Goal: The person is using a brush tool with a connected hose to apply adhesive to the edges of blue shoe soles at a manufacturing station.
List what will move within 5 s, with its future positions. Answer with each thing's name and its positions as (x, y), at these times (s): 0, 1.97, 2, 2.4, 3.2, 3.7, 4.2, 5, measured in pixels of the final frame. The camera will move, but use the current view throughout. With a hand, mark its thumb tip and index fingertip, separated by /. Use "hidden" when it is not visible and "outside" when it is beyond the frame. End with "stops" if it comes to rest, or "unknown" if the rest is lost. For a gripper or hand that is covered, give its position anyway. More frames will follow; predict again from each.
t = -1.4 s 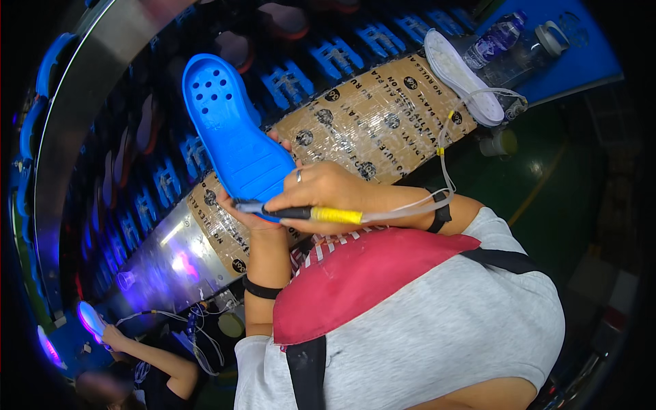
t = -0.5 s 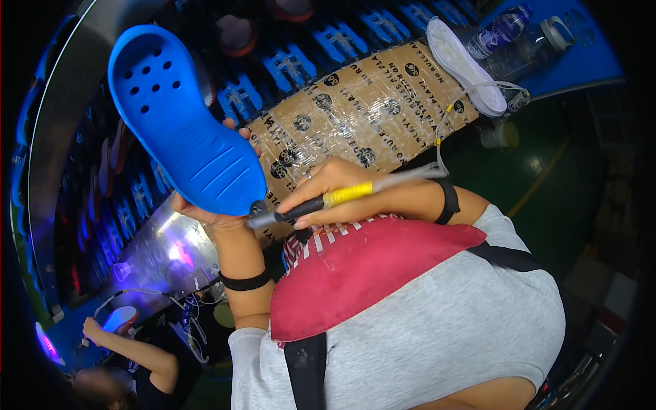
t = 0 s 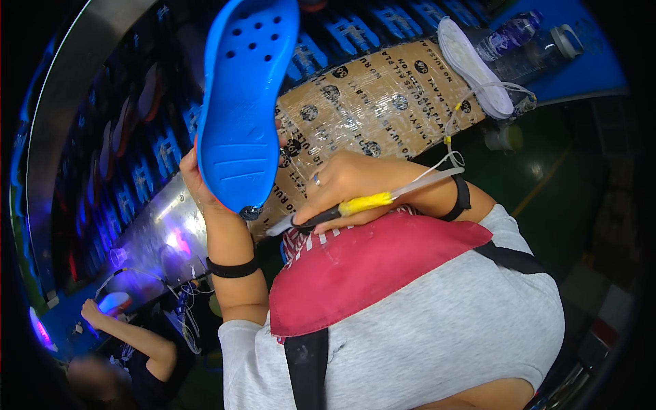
glue brush with yellow-taped handle and hose: (330, 214) (366, 152) (374, 147) (486, 113) (442, 108) (440, 102) (427, 108) (318, 184)
blue shoe sole: (242, 108) (290, 133) (292, 127) outside hidden hidden hidden hidden
blue shoe sole: hidden hidden hidden hidden hidden (88, 15) (220, 76) (261, 114)
left hand: (189, 143)/(249, 102) (249, 152)/(280, 122) (251, 152)/(278, 119) unknown
right hand: (325, 236)/(301, 227) (354, 156)/(347, 134) (359, 159)/(353, 137) (475, 116)/(476, 95) (435, 114)/(431, 92) (432, 112)/(424, 91) (419, 119)/(406, 92) (303, 182)/(291, 166)

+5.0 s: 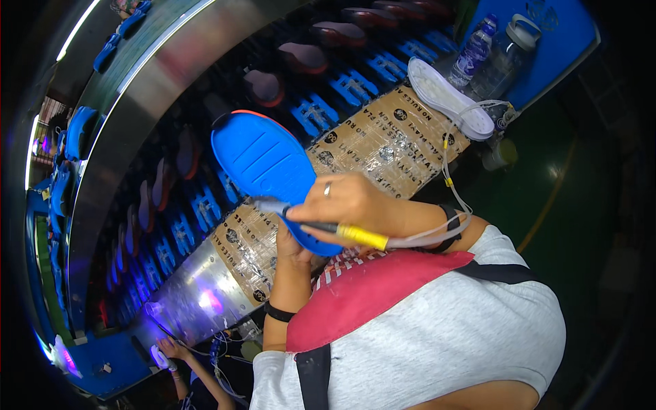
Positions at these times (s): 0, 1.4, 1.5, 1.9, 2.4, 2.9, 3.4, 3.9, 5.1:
glue brush with yellow-taped handle and hose: (320, 224) (338, 250) (341, 250) (334, 244) (352, 237) (345, 199) (307, 199) (295, 220) (315, 241)
blue shoe sole: (277, 179) (306, 180) (305, 188) (308, 206) (294, 212) (275, 223) (290, 204) (273, 194) (220, 193)
left hand: (278, 209)/(302, 191) (271, 196)/(290, 191) (276, 197)/(293, 196) (284, 205)/(296, 209) (268, 214)/(283, 220) (243, 242)/(278, 219) (267, 236)/(294, 210) (252, 232)/(274, 202) (212, 242)/(231, 190)
right hand: (310, 224)/(299, 214) (332, 261)/(315, 256) (337, 269)/(320, 263) (331, 251)/(311, 252) (351, 250)/(331, 246) (341, 214)/(326, 199) (298, 202)/(288, 188) (286, 222)/(277, 212) (310, 252)/(292, 241)

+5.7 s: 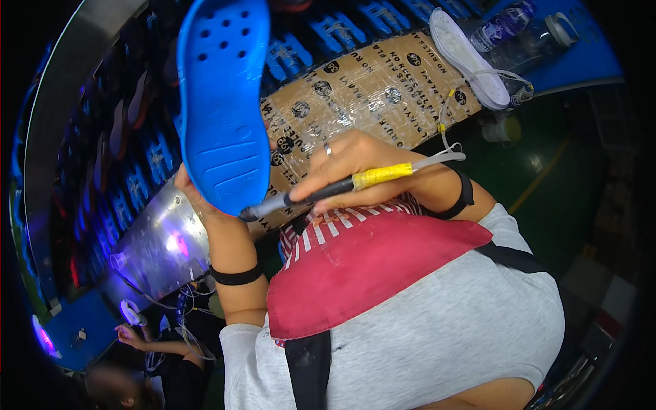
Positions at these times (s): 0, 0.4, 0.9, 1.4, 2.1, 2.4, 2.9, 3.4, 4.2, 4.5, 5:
glue brush with yellow-taped handle and hose: (330, 190) (324, 201) (334, 212) (322, 170) (448, 97) (470, 100) (445, 94) (432, 103) (427, 102) (434, 100) (431, 90)
blue shoe sole: (226, 108) (286, 130) (286, 157) (282, 155) (309, 25) hidden hidden hidden hidden hidden hidden
left hand: (176, 163)/(231, 106) (215, 129)/(256, 111) (231, 137)/(262, 139) (224, 156)/(266, 143) (215, 102)/(295, 43) unknown
right hand: (322, 212)/(300, 200) (316, 217)/(295, 211) (329, 210)/(309, 220) (311, 192)/(297, 175) (435, 110)/(434, 81) (460, 107)/(459, 83) (437, 102)/(431, 79) (426, 112)/(416, 89) (425, 110)/(416, 87) (427, 110)/(419, 85) (427, 96)/(416, 75)

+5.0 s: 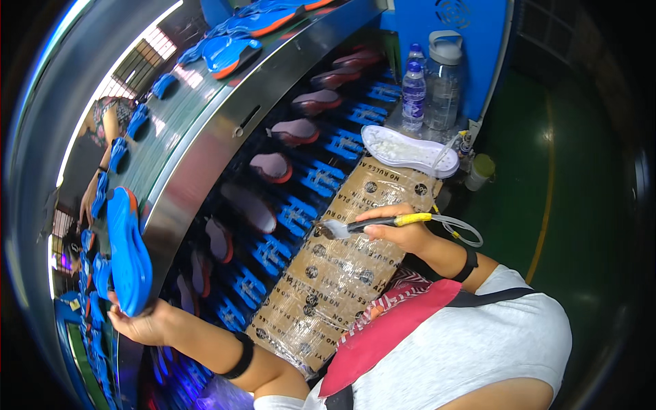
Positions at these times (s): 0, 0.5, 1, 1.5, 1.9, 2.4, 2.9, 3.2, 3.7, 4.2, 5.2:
glue brush with yellow-taped handle and hose: (371, 223) (382, 218) (333, 267) (314, 300) (318, 307) (333, 324) (334, 325) (345, 329) (349, 326) (344, 303) (325, 288)
blue shoe sole: (128, 251) (160, 256) (284, 270) (284, 282) (264, 287) (245, 293) (304, 279) (316, 292) (314, 307) (257, 296) (294, 315)
left hand: (109, 301)/(106, 283) (164, 304)/(172, 239) (280, 296)/(302, 269) (287, 304)/(302, 281) (265, 305)/(287, 274) (246, 313)/(265, 280) (279, 291)/(295, 278) (296, 293)/(310, 289) (293, 304)/(305, 304) (262, 316)/(265, 299) (275, 336)/(300, 310)
right hand: (369, 231)/(359, 219) (376, 224)/(367, 213) (326, 275)/(315, 264) (310, 313)/(295, 306) (313, 319)/(300, 314) (331, 336)/(314, 330) (337, 339)/(321, 337) (345, 338)/(332, 342) (347, 330)/(334, 333) (349, 316)/(333, 311) (321, 300)/(308, 291)

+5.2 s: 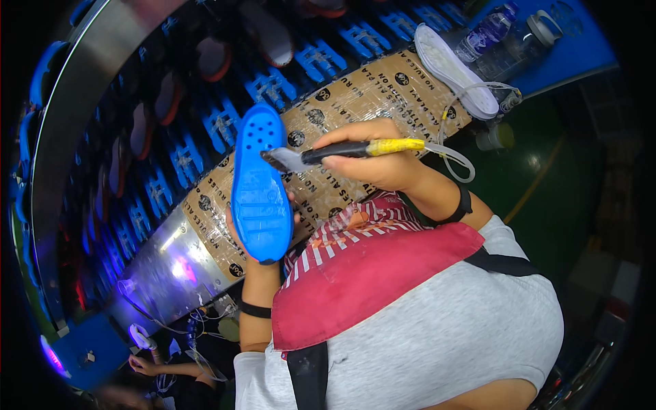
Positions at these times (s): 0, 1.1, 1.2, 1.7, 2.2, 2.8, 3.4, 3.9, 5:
glue brush with yellow-taped handle and hose: (342, 151) (296, 205) (294, 212) (305, 231) (323, 237) (321, 246) (318, 239) (322, 241) (462, 125)
blue shoe sole: (260, 184) (225, 144) (223, 142) (197, 154) (183, 156) (290, 167) (281, 188) (262, 196) (289, 47)
left hand: (230, 206)/(272, 179) (203, 190)/(234, 134) (200, 189)/(230, 132) (179, 208)/(199, 141) (170, 229)/(197, 142) (230, 165)/(264, 153) (242, 195)/(239, 173) (211, 182)/(236, 178) (205, 79)/(274, 30)
right hand: (329, 165)/(316, 147) (286, 227)/(266, 214) (287, 221)/(268, 208) (298, 248)/(273, 236) (316, 259)/(291, 248) (316, 246)/(296, 251) (323, 241)/(298, 248) (319, 245)/(301, 246) (449, 135)/(451, 108)

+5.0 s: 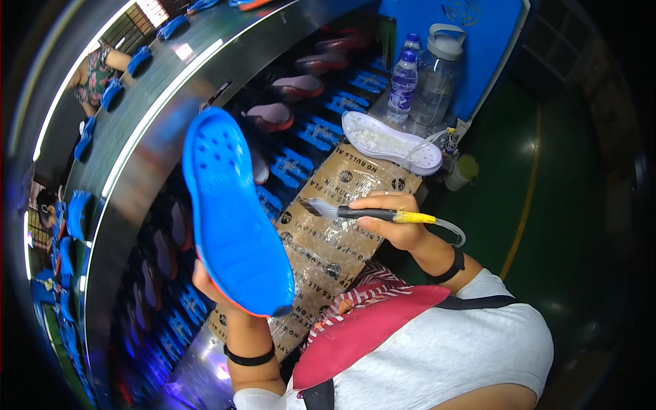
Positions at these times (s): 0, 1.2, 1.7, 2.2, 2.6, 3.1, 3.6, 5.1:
glue brush with yellow-taped handle and hose: (367, 213) (342, 229) (340, 224) (261, 269) (269, 294) (285, 326) (300, 319) (305, 315)
blue shoe sole: (236, 215) (198, 41) hidden hidden hidden hidden hidden hidden
blue shoe sole: (78, 213) (83, 247) (140, 255) (247, 262) (237, 270) (218, 274) (204, 269) (270, 299)
left hand: (199, 249)/(224, 207) (74, 314)/(76, 290) (148, 281)/(171, 232) (249, 290)/(271, 265) (247, 295)/(263, 272) (222, 291)/(246, 262) (208, 300)/(235, 269) (247, 301)/(259, 303)
right hand: (360, 225)/(353, 206) (338, 239)/(328, 226) (333, 233)/(325, 219) (253, 274)/(235, 261) (263, 301)/(248, 293) (279, 333)/(264, 327) (303, 338)/(282, 333) (312, 320)/(290, 325)

